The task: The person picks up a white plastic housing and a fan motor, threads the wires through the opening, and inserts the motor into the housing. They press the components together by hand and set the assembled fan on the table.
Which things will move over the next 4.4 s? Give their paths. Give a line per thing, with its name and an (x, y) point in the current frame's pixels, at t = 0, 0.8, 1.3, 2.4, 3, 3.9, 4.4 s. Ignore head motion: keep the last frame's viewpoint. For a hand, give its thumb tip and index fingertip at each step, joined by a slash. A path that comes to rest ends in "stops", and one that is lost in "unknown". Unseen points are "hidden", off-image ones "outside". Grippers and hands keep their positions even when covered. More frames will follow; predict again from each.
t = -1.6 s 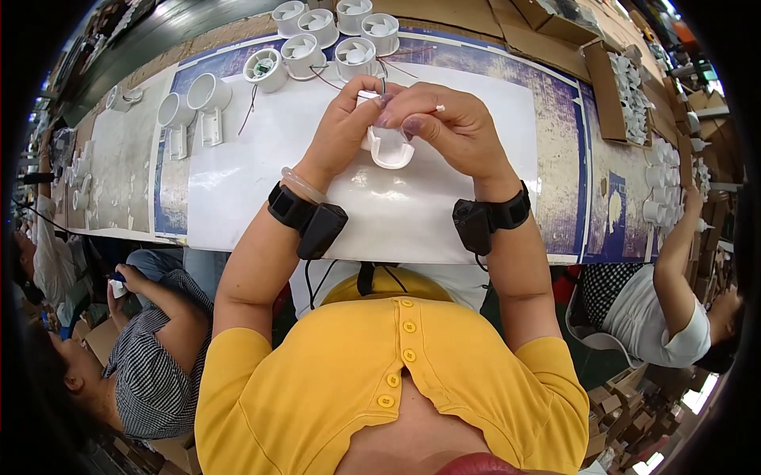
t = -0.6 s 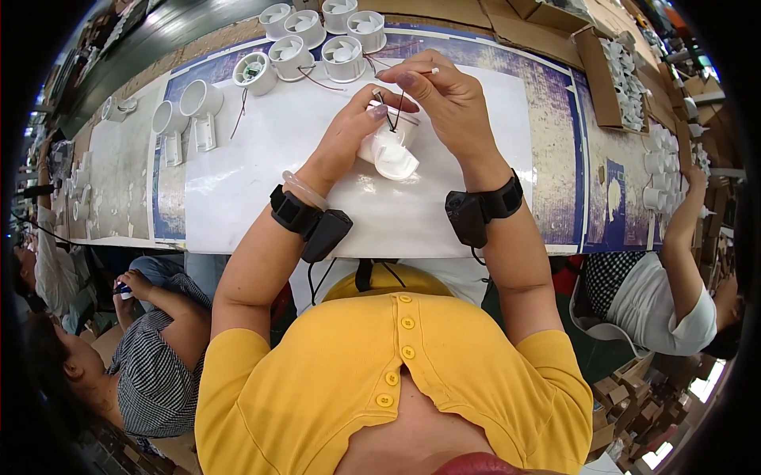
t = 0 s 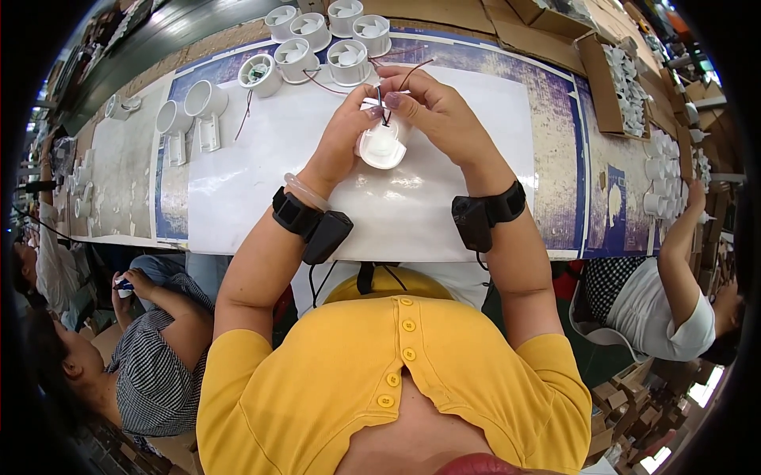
white fan housing with motor and wires: (382, 139) (392, 129) (400, 136) (389, 121) (398, 129) (386, 112) (373, 113)
left hand: (374, 104)/(392, 88) (349, 115)/(388, 94) (425, 169)/(409, 98) (415, 138)/(366, 65) (424, 152)/(365, 77) (416, 135)/(365, 68) (402, 126)/(368, 73)
right hand: (387, 98)/(373, 85) (388, 99)/(401, 108) (396, 103)/(415, 104) (400, 80)/(375, 82) (390, 96)/(373, 97) (400, 82)/(380, 79) (403, 85)/(383, 77)

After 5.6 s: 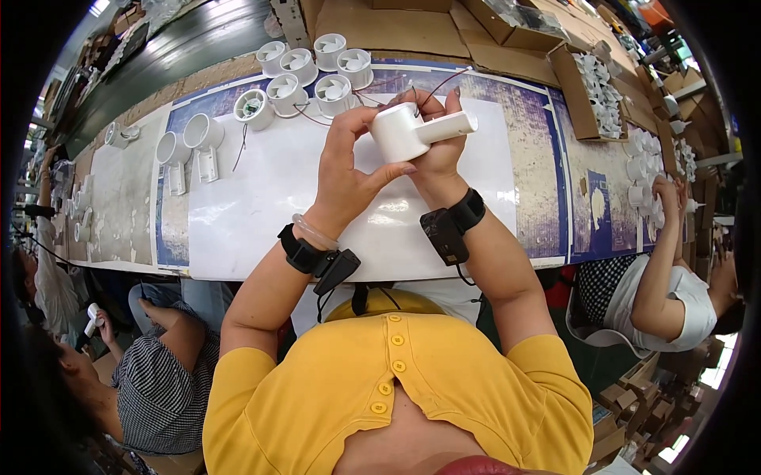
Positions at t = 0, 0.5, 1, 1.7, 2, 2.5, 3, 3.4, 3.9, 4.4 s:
white fan housing with motor and wires: (402, 132) (379, 128) (396, 131) (382, 145) (386, 133) (413, 122) (146, 121) (129, 180) stops
empty white plastic fan housing: (203, 134) (203, 134) (203, 134) (203, 134) (203, 134) (203, 134) (203, 134) (203, 134) (203, 134) (291, 122)
left hand: (407, 168)/(376, 115) (379, 153)/(363, 108) (397, 162)/(373, 105) (370, 137)/(369, 113) (370, 123)/(374, 113) (403, 136)/(379, 101) (151, 166)/(155, 148) (139, 191)/(127, 204) (210, 136)/(175, 117) (305, 143)/(261, 96)
right hand: (456, 93)/(408, 97) (439, 114)/(406, 91) (445, 86)/(391, 100) (429, 108)/(389, 116) (423, 102)/(389, 112) (457, 85)/(419, 91) (470, 80)/(431, 75) (452, 82)/(419, 81) (439, 84)/(403, 89) (371, 116)/(352, 103)

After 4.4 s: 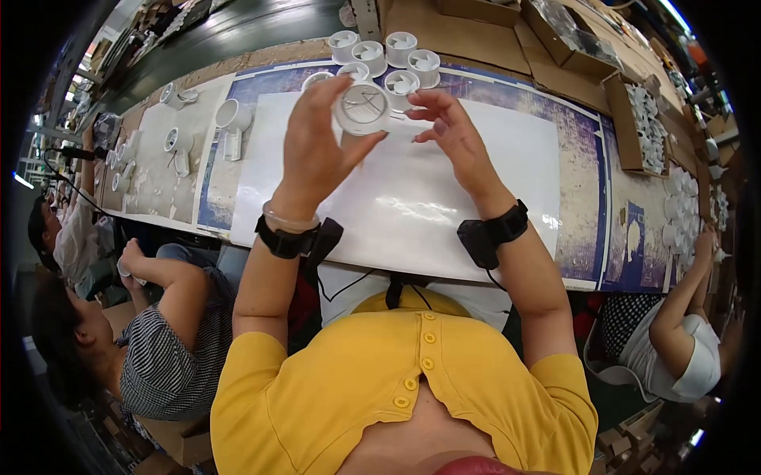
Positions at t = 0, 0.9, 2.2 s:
empty white plastic fan housing: (361, 108) (409, 108) (428, 120)
left hand: (371, 130)/(337, 78) (421, 143)/(394, 77) (418, 144)/(392, 75)
right hand: (437, 115)/(419, 101) (429, 144)/(450, 93) (502, 95)/(483, 84)

